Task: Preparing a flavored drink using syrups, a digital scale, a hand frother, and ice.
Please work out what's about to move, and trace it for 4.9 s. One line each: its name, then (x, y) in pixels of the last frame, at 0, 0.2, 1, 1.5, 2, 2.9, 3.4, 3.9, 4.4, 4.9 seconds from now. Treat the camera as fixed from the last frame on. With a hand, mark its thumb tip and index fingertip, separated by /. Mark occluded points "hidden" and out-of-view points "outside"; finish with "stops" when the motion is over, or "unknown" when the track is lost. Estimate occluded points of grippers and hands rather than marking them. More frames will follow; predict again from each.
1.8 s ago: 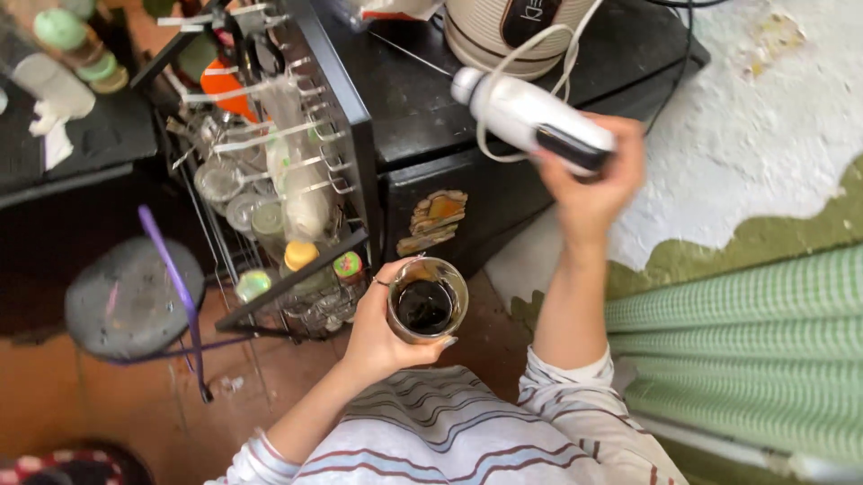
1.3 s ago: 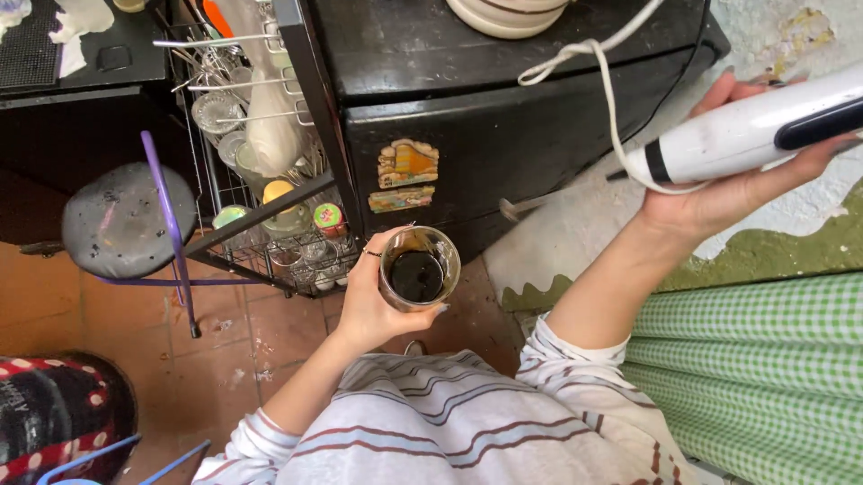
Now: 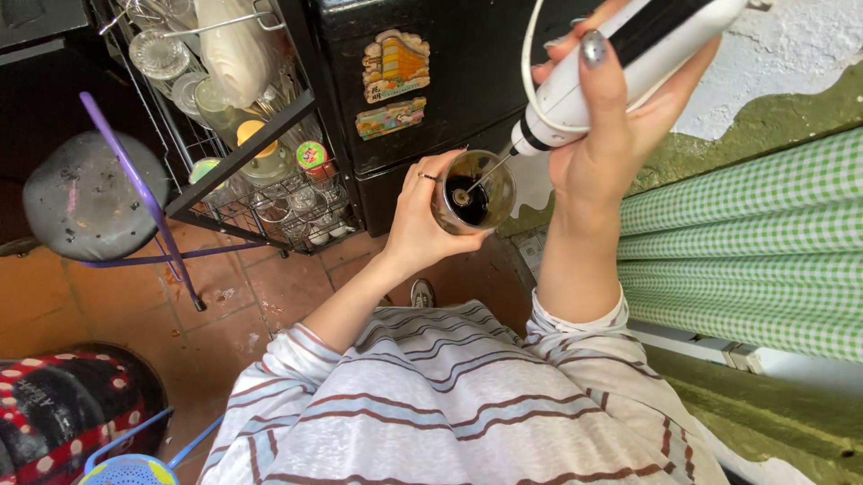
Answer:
white and black hand frother: (624, 61) (617, 70) (611, 78) (612, 73) (605, 76) (596, 71) (589, 70) (584, 69) stops
left hand: (481, 231)/(461, 155) (487, 230)/(467, 152) (497, 223)/(475, 144) (498, 224)/(476, 142) (499, 224)/(475, 144) (492, 219)/(466, 141) (493, 221)/(467, 141) (492, 220)/(464, 141) stops
right hand: (593, 48)/outside (575, 58)/outside (557, 68)/outside (554, 65)/outside (552, 64)/outside (542, 61)/outside (530, 62)/outside stops

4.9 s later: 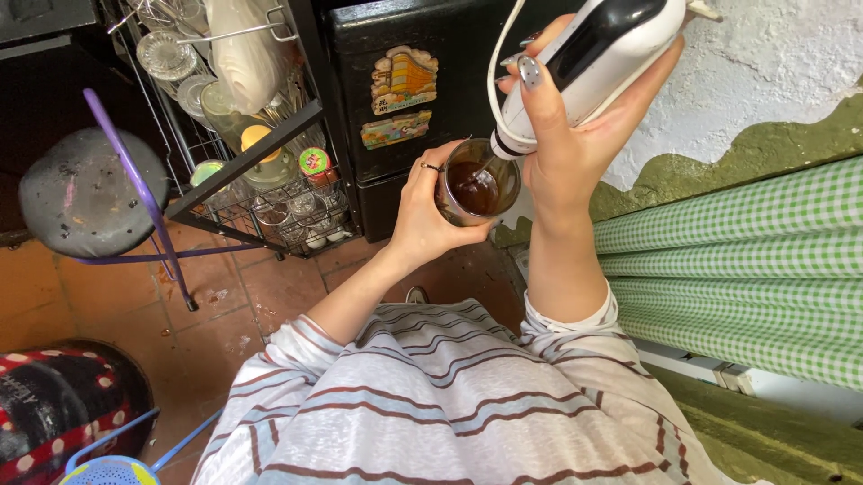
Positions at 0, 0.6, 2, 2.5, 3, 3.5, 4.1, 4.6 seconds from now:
white and black hand frother: (587, 74) (584, 75) (582, 73) (578, 75) (574, 73) (576, 69) (571, 73) (567, 66)
right hand: (532, 69)/(646, 4) (536, 67)/outside (527, 64)/(624, 6) (525, 64)/outside (521, 66)/outside (523, 64)/outside (523, 62)/outside (512, 62)/outside

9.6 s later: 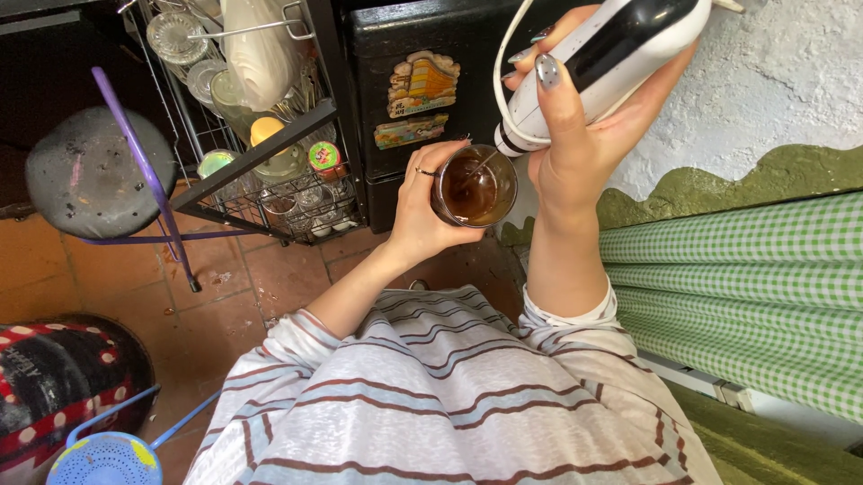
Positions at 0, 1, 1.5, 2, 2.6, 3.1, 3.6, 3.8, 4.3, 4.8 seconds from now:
drinking glass with brown drink: (475, 187) (472, 187) (461, 188) (459, 191) (456, 192) (458, 194) (458, 195) (459, 194) (455, 189) (456, 182)
white and black hand frother: (601, 70) (578, 88) (566, 116) (567, 121) (564, 120) (566, 121) (565, 124) (566, 124) (589, 120) (588, 112)
left hand: (482, 225)/(462, 145) (482, 222)/(457, 148) (472, 219)/(447, 152) (470, 222)/(446, 159) (466, 222)/(443, 161) (466, 224)/(444, 162) (467, 224)/(443, 162) (467, 223)/(444, 161) (466, 220)/(441, 160) (470, 215)/(438, 156)
right hand: (546, 63)/outside (536, 89)/(649, 20) (534, 109)/(628, 70) (536, 113)/(624, 79) (535, 111)/(616, 81) (538, 110)/(617, 84) (540, 115)/(615, 86) (541, 115)/(619, 86) (563, 113)/(653, 79) (566, 106)/(660, 72)

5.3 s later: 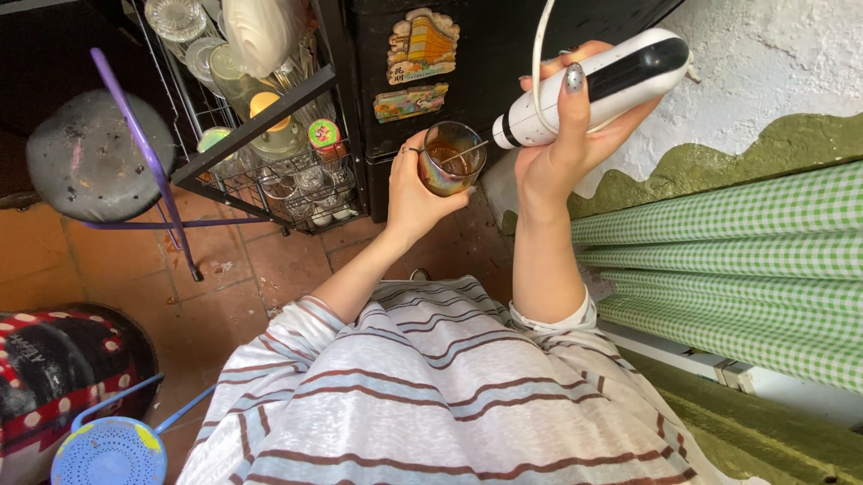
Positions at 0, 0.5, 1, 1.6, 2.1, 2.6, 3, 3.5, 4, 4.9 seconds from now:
drinking glass with brown drink: (452, 158) (449, 159) (436, 158) (380, 147) (334, 90) (317, 68) (318, 62) (322, 67) (255, 127) outside
white and black hand frother: (593, 88) (597, 86) (608, 83) (696, 25) outside outside outside outside outside hidden
left hand: (466, 191)/(432, 132) (465, 190)/(429, 131) (458, 188)/(417, 130) (433, 184)/(383, 123) (418, 157)/(358, 95) (405, 147)/(336, 91) (406, 146)/(340, 91) (411, 151)/(344, 89) (388, 175)/(310, 123) outside
right hand: (572, 82)/(666, 45) (577, 81)/(667, 44) (603, 74)/(682, 37) (814, 57)/outside outside outside outside outside outside (46, 244)/(29, 233)

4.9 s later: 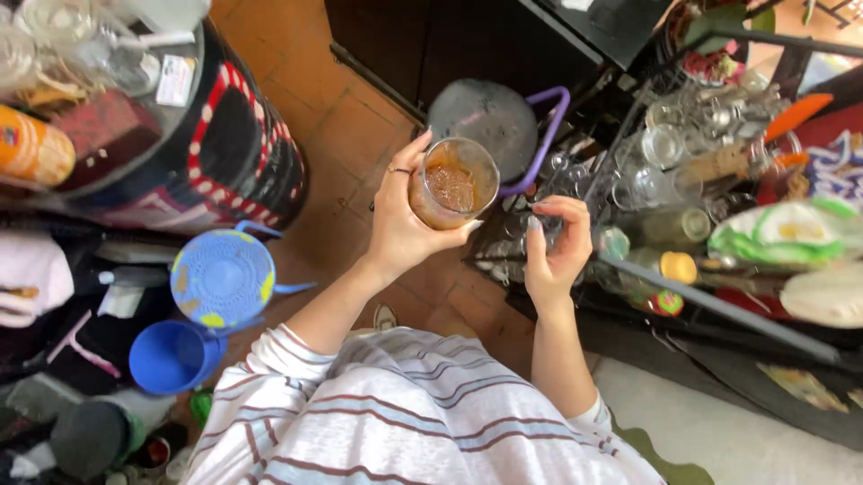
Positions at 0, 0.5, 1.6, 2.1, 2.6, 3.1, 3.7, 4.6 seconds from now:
drinking glass with brown drink: (453, 183) outside outside outside outside outside outside hidden
left hand: (473, 228)/(430, 140) (424, 3)/outside outside outside outside outside outside (568, 152)/(600, 141)
right hand: (536, 223)/(547, 215) (523, 74)/(527, 64) (493, 16)/(498, 12) (495, 52)/(499, 49) outside outside outside (508, 216)/(515, 216)

